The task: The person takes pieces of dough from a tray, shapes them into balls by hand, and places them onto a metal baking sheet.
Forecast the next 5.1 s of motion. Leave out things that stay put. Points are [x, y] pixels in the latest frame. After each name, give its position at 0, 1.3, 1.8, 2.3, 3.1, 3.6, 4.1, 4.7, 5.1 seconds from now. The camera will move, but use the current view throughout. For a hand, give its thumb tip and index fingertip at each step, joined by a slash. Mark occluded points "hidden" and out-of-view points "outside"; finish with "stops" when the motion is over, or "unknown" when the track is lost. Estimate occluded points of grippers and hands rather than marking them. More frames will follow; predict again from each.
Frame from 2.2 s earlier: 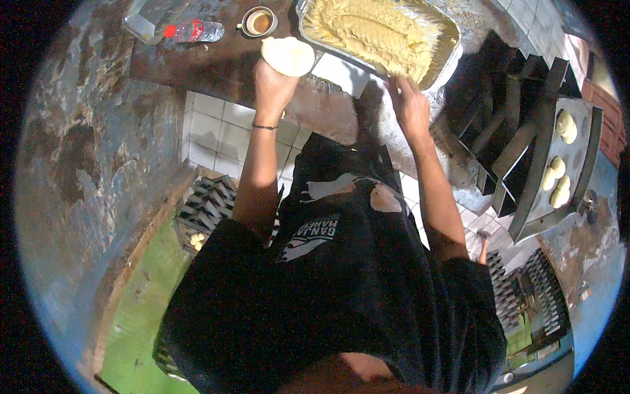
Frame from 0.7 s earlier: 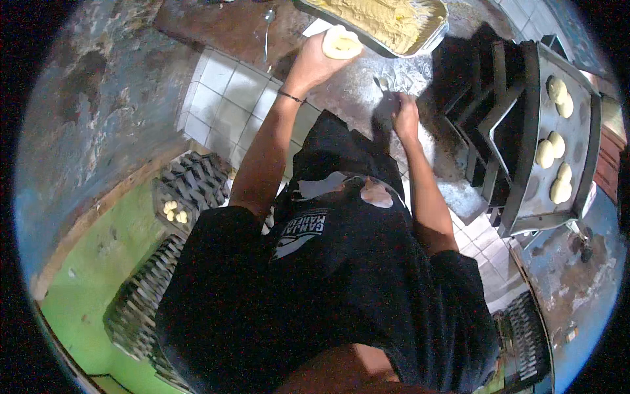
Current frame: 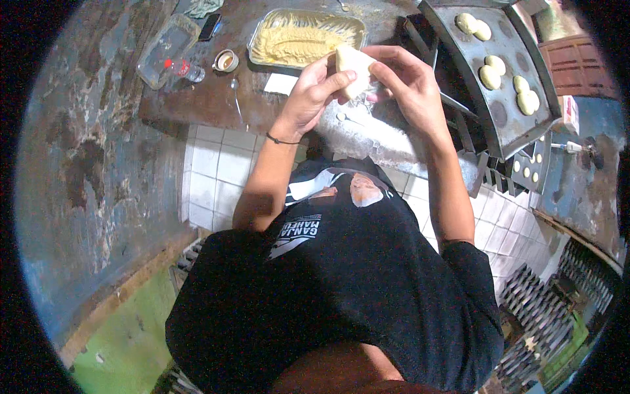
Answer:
pale dough piece: [353, 71] [320, 29] [435, 25] [509, 110] [515, 94] stops
pale dough piece: [495, 65] [495, 65] [495, 65] [495, 65] [509, 70] [485, 30] [368, 25] [274, 63] [280, 57]
left hand: [353, 75]/[360, 63] [342, 27]/[335, 4] [454, 40]/outside [498, 89]/[507, 54] [497, 82]/[496, 73] outside/[471, 17] [354, 6]/[363, 4] [288, 65]/[281, 59] [293, 56]/[289, 51]
right hand: [370, 71]/[366, 50] [328, 48]/[338, 31] [462, 97]/[459, 76] [505, 114]/[508, 100] [509, 67]/[503, 61] [504, 45]/[505, 38] outside/[361, 5] [380, 95]/[373, 84] [357, 60]/[352, 55]

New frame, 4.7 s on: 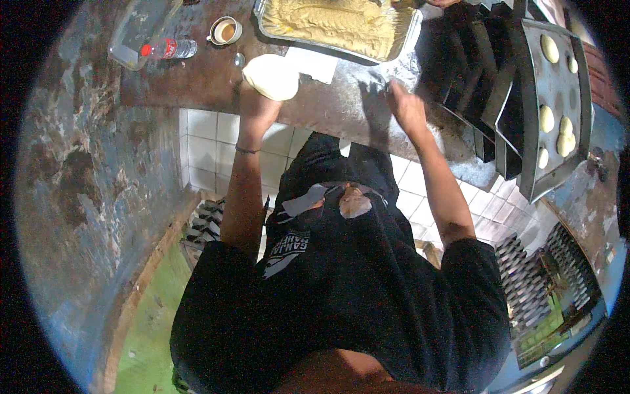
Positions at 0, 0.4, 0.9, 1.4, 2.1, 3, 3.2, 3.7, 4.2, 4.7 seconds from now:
pale dough piece: [272, 77] [279, 69] [324, 53] [338, 63] [424, 85] [570, 150] [571, 123] [582, 115] [577, 102] [572, 90]
pale dough piece: [545, 118] [545, 118] [545, 118] [545, 118] [545, 118] [545, 118] [545, 118] [545, 118] [545, 118] [565, 108]
metal filling spoon: hidden [371, 46] [336, 51] hidden hidden hidden hidden hidden hidden hidden
left hand: [291, 83]/[281, 70] [298, 71]/[292, 60] [342, 65]/[330, 49] [358, 82]/[351, 67] [425, 76]/[430, 70] [573, 179]/[590, 142] [570, 126]/[593, 106] [561, 123]/[573, 87] [560, 113]/[568, 83] [571, 110]/[566, 86]
right hand: [399, 100]/[392, 85] [376, 54]/[371, 44] [370, 69]/[354, 51] [374, 100]/[384, 82] [409, 118]/[437, 55] [567, 147]/[563, 120] [562, 168]/[562, 146] [579, 112]/[582, 106] [566, 84]/[569, 74] [564, 111]/[561, 100]

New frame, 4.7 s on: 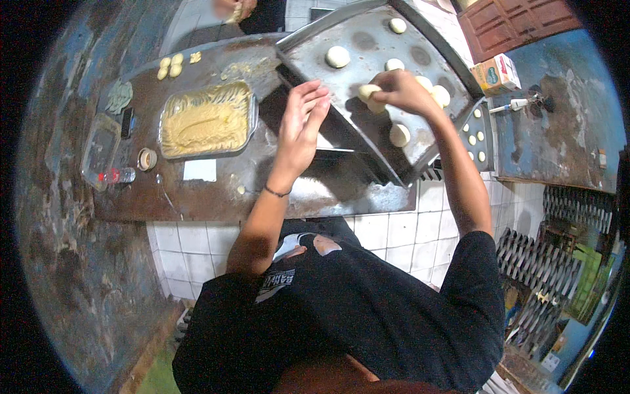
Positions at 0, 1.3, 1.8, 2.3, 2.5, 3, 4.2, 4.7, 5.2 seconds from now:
pale dough piece: [372, 97] [172, 169] [166, 175] [178, 164] [183, 156] [185, 164] [175, 160] [181, 141] [264, 126]
metal filling spoon: hidden hidden [249, 132] [207, 149] [186, 156] hidden hidden hidden hidden
left hand: [325, 102]/[320, 83] [180, 173]/[180, 160] [181, 175]/[175, 168] [190, 167]/[181, 158] [196, 161]/[186, 149] [197, 169]/[192, 161] [178, 160]/[186, 148] [177, 141]/[178, 127] [293, 139]/[266, 94]
right hand: [375, 100]/[373, 91] [267, 193]/[263, 186] [255, 137]/[250, 131] [216, 149]/[216, 148] [208, 164]/[193, 155] [238, 182]/[244, 165] [179, 156]/[180, 144] [194, 137]/[197, 128] [271, 125]/[266, 117]

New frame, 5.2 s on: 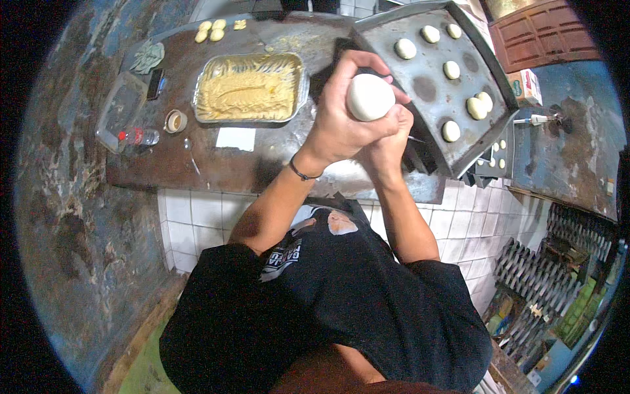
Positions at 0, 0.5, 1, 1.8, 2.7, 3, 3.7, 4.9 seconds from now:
pale dough piece: [370, 97] [439, 83] [427, 86] stops
pale dough piece: [476, 108] [476, 108] [476, 108] [487, 125] [270, 101] [259, 124] [204, 137] [233, 131]
left hand: [401, 115]/[384, 68] [430, 96]/[432, 59] [412, 91]/[414, 53] [485, 86]/[478, 98] [258, 82]/[271, 64] [273, 138]/[271, 117] [219, 140]/[211, 130] [241, 146]/[244, 136]
right hand: [368, 98]/[362, 89] [435, 90]/[437, 72] [441, 81]/[432, 61] [496, 125]/[487, 118] [253, 67]/[256, 85] [288, 117]/[296, 117] [298, 114]/[292, 108] [282, 154]/[287, 138]

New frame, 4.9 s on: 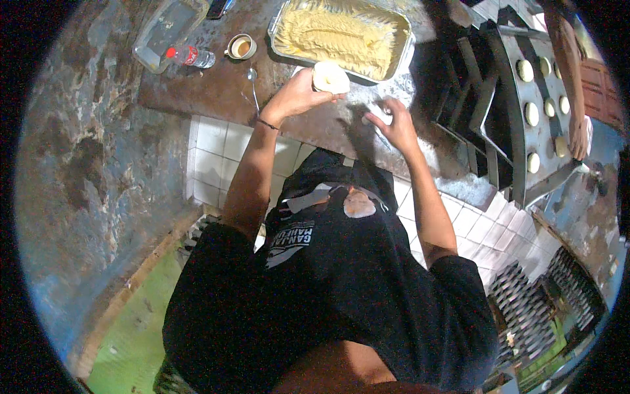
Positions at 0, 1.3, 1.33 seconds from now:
pale dough piece: [331, 78] [407, 91] [415, 87]
left hand: [336, 97]/[341, 87] [416, 82]/[418, 76] [421, 79]/[423, 74]
right hand: [371, 118]/[379, 102] [411, 114]/[428, 68] [423, 109]/[436, 71]

